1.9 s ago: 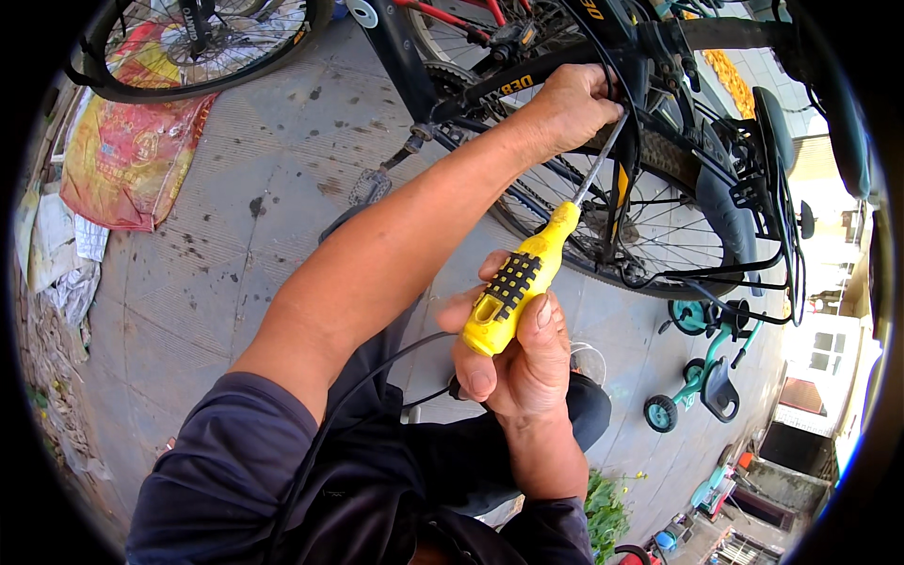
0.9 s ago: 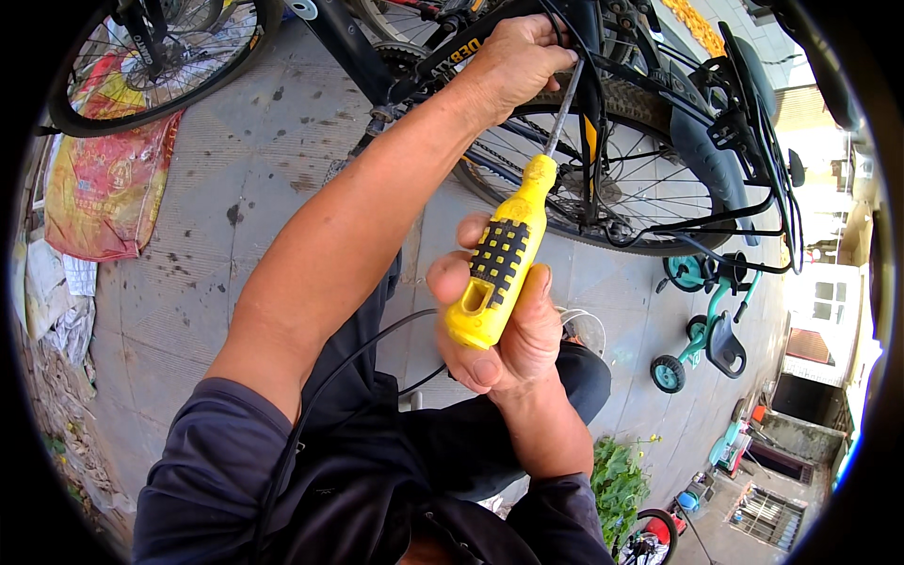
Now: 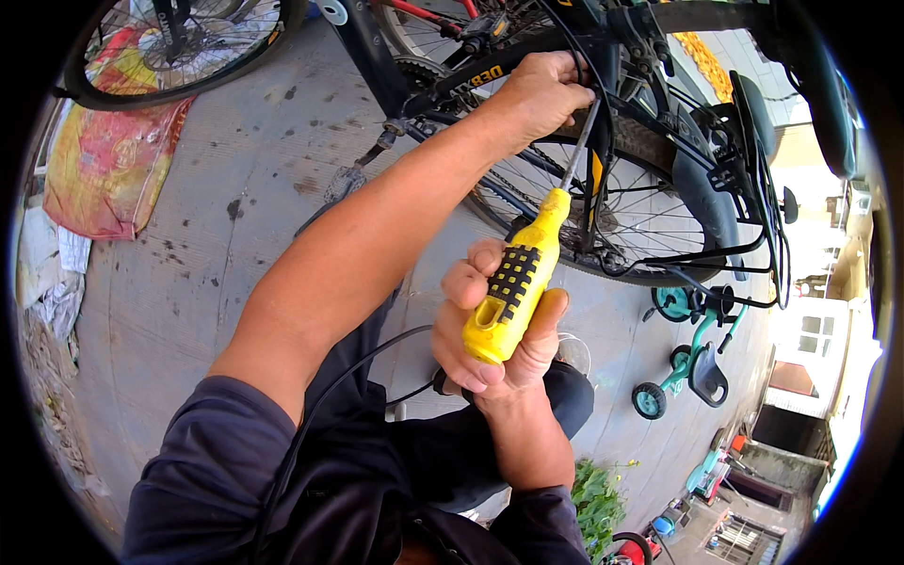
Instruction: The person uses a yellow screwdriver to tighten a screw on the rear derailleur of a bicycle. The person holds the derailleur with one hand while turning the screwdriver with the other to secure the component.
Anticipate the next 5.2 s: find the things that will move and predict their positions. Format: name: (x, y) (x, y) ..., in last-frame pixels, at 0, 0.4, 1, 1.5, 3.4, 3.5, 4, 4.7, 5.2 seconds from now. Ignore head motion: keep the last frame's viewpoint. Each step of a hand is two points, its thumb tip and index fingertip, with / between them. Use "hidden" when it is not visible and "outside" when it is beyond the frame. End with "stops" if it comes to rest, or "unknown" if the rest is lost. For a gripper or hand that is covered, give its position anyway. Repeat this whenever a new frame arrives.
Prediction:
yellow-handled screwdriver: (531, 254) (513, 234) (494, 225) (503, 230) (505, 232) (506, 233) (502, 231) (500, 231) (491, 229)
left hand: (587, 94)/(598, 84) (580, 89)/(593, 78) (569, 82)/(579, 63) (568, 82)/(578, 62) (566, 84)/(577, 65) (567, 84)/(579, 67) (569, 84)/(579, 65) (570, 89)/(583, 69) (570, 91)/(583, 72)
right hand: (571, 295)/(478, 259) (540, 277)/(443, 233) (508, 260)/(432, 236) (518, 259)/(442, 243) (536, 258)/(465, 215) (530, 257)/(465, 220) (530, 253)/(463, 211) (524, 249)/(455, 224) (519, 242)/(451, 226)

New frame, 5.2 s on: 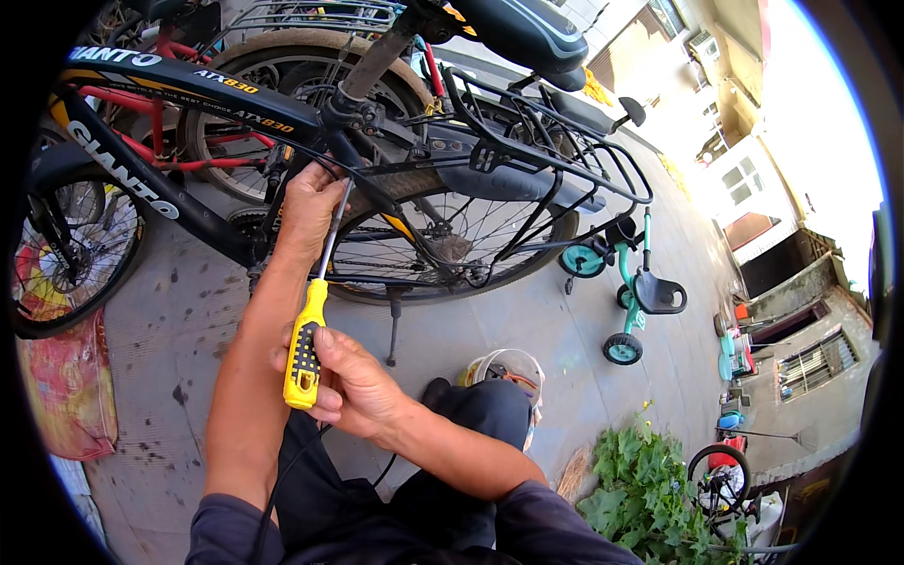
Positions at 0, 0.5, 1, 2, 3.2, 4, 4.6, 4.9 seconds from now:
right hand: (327, 325)/(286, 337) (347, 332)/(292, 323) (345, 328)/(298, 330) (309, 328)/(286, 320) (331, 334)/(283, 321) stops

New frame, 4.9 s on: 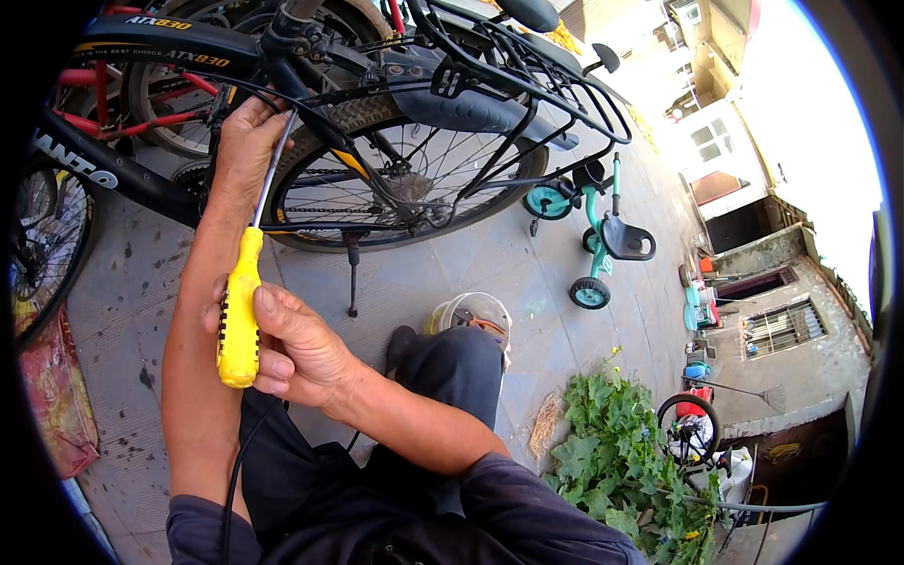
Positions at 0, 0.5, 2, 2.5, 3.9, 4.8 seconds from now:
yellow-handled screwdriver: (243, 285) (245, 286) (234, 283) (226, 284) (225, 281) (219, 282)
left hand: (289, 111)/(294, 88) (268, 111)/(264, 109) (290, 114)/(283, 151) (289, 114)/(277, 150) (287, 116)/(278, 150) (257, 121)/(253, 143)
right hand: (268, 286)/(222, 292) (268, 280)/(227, 297) (255, 317)/(209, 310) (244, 330)/(199, 304) (231, 326)/(188, 297) (214, 329)/(198, 316)

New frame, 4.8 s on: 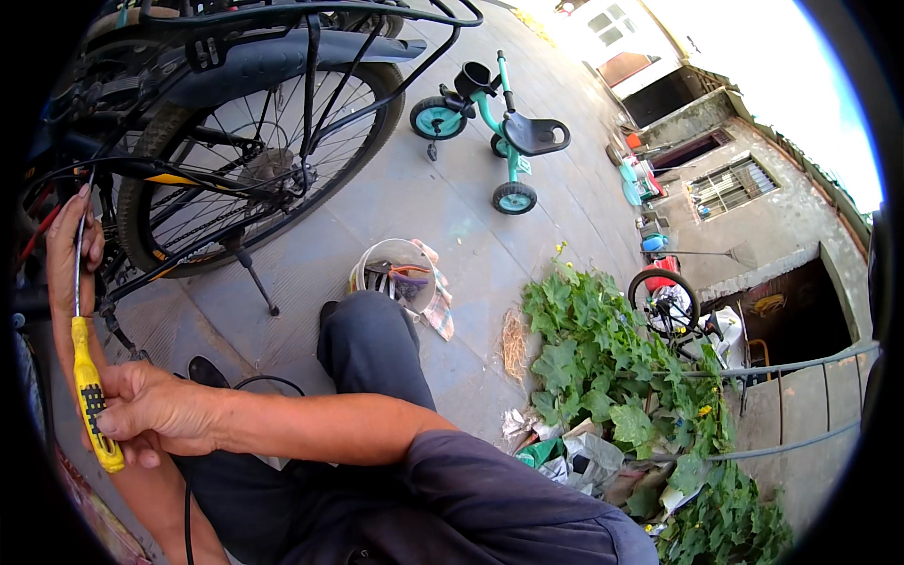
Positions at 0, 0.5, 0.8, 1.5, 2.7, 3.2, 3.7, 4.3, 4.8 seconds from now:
right hand: (100, 421)/(91, 413) (98, 418)/(89, 409) (99, 417)/(94, 417) (98, 415)/(98, 420) (98, 406)/(97, 414) stops

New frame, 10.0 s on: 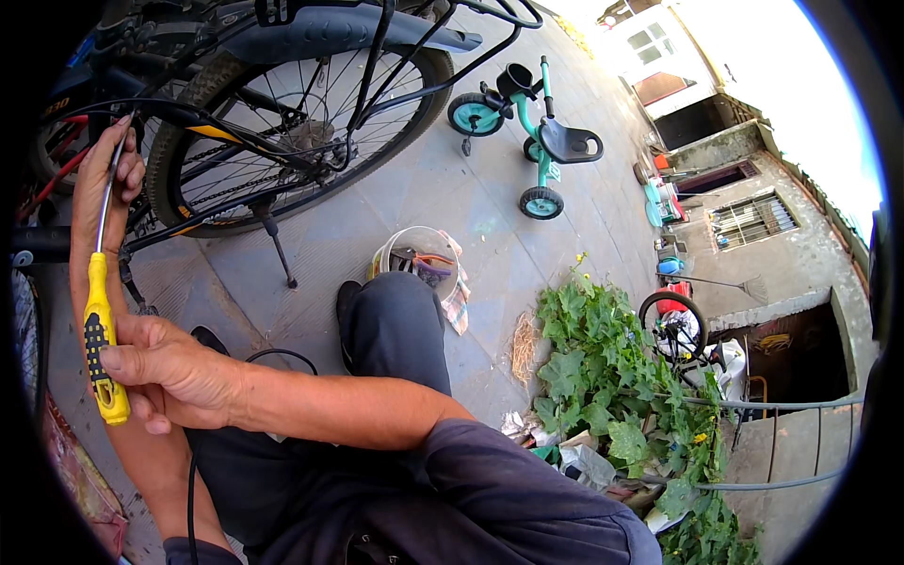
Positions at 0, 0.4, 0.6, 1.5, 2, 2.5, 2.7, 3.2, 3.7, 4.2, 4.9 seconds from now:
right hand: (109, 343)/(100, 357) (107, 347)/(102, 355) (108, 346)/(102, 354) (105, 349)/(98, 352) (102, 349)/(97, 356) (99, 347)/(105, 357) (106, 327)/(101, 350) (106, 340)/(89, 344) (102, 349)/(102, 348) (109, 315)/(83, 340) (114, 329)/(101, 356)

